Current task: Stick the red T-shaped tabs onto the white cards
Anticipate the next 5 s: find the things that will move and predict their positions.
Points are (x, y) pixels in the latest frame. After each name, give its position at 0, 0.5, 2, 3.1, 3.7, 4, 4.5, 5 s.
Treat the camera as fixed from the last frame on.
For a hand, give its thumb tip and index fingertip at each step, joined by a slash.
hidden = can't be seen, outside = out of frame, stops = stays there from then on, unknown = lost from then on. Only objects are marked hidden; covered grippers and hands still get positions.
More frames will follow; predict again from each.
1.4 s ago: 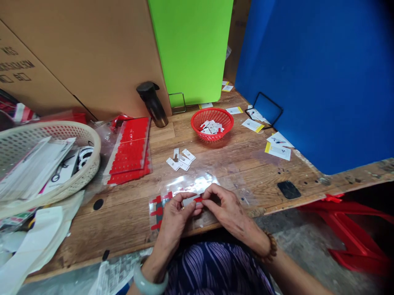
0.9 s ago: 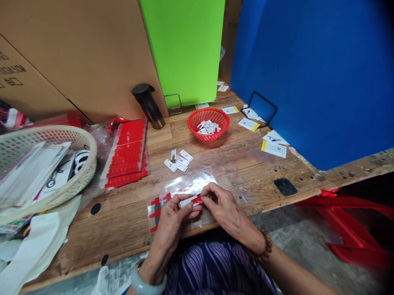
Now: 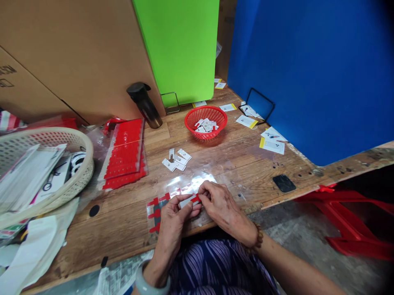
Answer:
small white card: (187, 202) (188, 203) (192, 144) hidden hidden hidden hidden hidden
small white card: (184, 155) (184, 155) (184, 155) (181, 170) (175, 179) stops
red T-shaped tab: (195, 199) (197, 200) (196, 148) hidden hidden hidden hidden hidden
left hand: (196, 201)/(192, 196) (196, 203)/(192, 197) (178, 187)/(175, 181) (176, 173)/(184, 177) (173, 181)/(169, 183) (178, 179)/(174, 181) stops
right hand: (203, 195)/(200, 198) (203, 195)/(201, 197) (198, 152)/(201, 153) (178, 162)/(179, 159) (198, 179)/(195, 180) (197, 180)/(193, 184) (196, 181)/(192, 185) (196, 186)/(193, 190)

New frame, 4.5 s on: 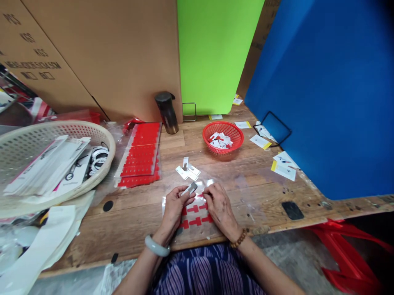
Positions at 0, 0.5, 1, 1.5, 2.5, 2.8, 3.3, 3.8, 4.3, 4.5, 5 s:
small white card: (190, 189) (189, 190) (189, 191) (200, 202) (201, 204) (202, 204) (200, 202) (198, 204) (198, 205) stops
red T-shaped tab: (201, 196) (201, 198) (210, 196) (208, 205) (206, 205) stops
left hand: (192, 191)/(189, 188) (193, 191)/(188, 188) (192, 192)/(188, 189) (202, 209)/(199, 198) (206, 208)/(203, 199) (207, 209)/(203, 199) (206, 205)/(201, 199) (207, 207)/(199, 199) (208, 208)/(200, 201) (208, 208)/(199, 201) (204, 208)/(198, 202)
right hand: (208, 194)/(204, 198) (208, 199)/(206, 203) (216, 199)/(216, 202) (214, 206)/(213, 205) (212, 203)/(213, 206) (212, 203)/(213, 206) (210, 207)/(210, 210) (213, 203)/(211, 206) (213, 203)/(209, 206) (212, 202)/(208, 205) (212, 200)/(208, 188)

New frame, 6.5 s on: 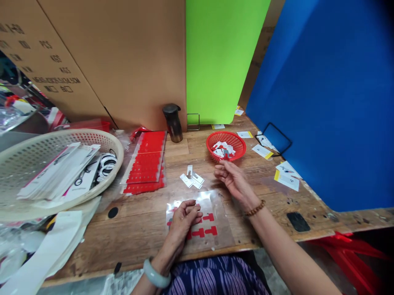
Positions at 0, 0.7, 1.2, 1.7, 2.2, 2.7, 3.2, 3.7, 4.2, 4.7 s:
small white card: (198, 179) (196, 180) (198, 200) (210, 218) (196, 201) (200, 200) (203, 201) (202, 200) (205, 206) (206, 212)
red T-shaped tab: hidden hidden hidden hidden (211, 216) (213, 208) (213, 209) (213, 210) (218, 209) (213, 213)
clear plastic sheet of red tabs: (199, 223) (199, 223) (199, 223) (199, 223) (199, 223) (205, 217) stops
left hand: (200, 206)/(195, 202) (202, 204)/(198, 202) (203, 200)/(201, 205) (215, 219)/(215, 222) (199, 201)/(198, 204) (203, 198)/(201, 198) (206, 203)/(203, 198) (204, 203)/(203, 198) (204, 210)/(203, 201) (209, 218)/(208, 207)
right hand: (221, 165)/(217, 167) (201, 180)/(202, 179) (205, 202)/(206, 201) (217, 212)/(212, 208) (221, 202)/(219, 201) (221, 206)/(215, 208) (221, 207)/(216, 206) (221, 212)/(218, 216) (224, 207)/(226, 209) (218, 210)/(219, 212)

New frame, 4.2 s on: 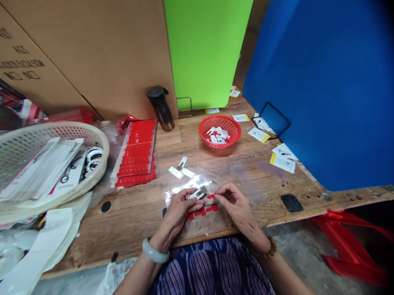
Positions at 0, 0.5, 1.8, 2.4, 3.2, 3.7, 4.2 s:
small white card: (198, 194) (198, 200) (198, 199) (197, 201) (194, 201) (195, 203) hidden
red T-shaped tab: (211, 197) (205, 201) (204, 200) (204, 201) (203, 200) (204, 203) hidden
left hand: (198, 199)/(197, 190) (202, 206)/(201, 195) (206, 200)/(200, 195) (204, 202)/(200, 196) (199, 204)/(196, 196) (204, 203)/(199, 199) (199, 198)/(195, 192)
right hand: (216, 194)/(219, 197) (210, 198)/(212, 200) (210, 202)/(210, 204) (211, 198)/(210, 201) (214, 191)/(214, 182) (202, 195)/(204, 202) (211, 155)/(208, 158)

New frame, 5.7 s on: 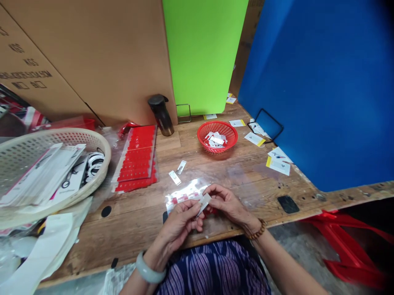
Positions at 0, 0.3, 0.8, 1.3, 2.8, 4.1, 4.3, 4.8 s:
small white card: (204, 203) (202, 203) (199, 193) (199, 191) (199, 192) (201, 202) stops
red T-shaped tab: hidden hidden (216, 203) (215, 202) (219, 204) (205, 202) stops
left hand: (204, 206)/(203, 210) (203, 205)/(201, 205) (203, 194)/(200, 193) (203, 194)/(200, 191) (200, 197)/(198, 189) (206, 206)/(204, 197) stops
right hand: (208, 202)/(205, 195) (208, 200)/(205, 193) (222, 198)/(219, 197) (222, 199)/(219, 204) (226, 204)/(227, 205) (212, 199)/(212, 200) stops

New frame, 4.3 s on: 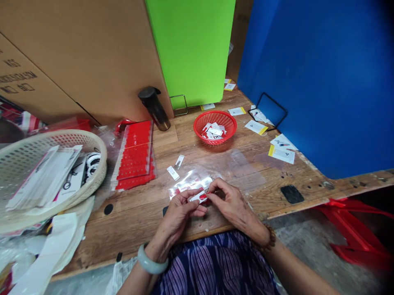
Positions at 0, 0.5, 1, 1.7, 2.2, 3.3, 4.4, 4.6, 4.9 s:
small white card: (199, 197) (198, 197) (197, 197) (195, 196) (194, 197) (194, 200) (205, 145) hidden hidden
red T-shaped tab: (204, 197) (203, 196) (203, 195) (202, 194) (201, 196) (203, 196) (208, 149) hidden hidden
left hand: (204, 201)/(203, 191) (204, 201)/(203, 191) (205, 198)/(203, 192) (201, 196)/(199, 192) (201, 197)/(198, 193) (201, 200)/(198, 195) (186, 192)/(186, 188) (189, 195)/(188, 191) (189, 196)/(188, 191)
right hand: (210, 193)/(209, 194) (209, 193)/(209, 194) (208, 193)/(208, 194) (209, 192)/(207, 196) (208, 192)/(205, 196) (199, 198)/(200, 196) (210, 155)/(211, 155) (192, 155)/(190, 155) (180, 166)/(177, 168)

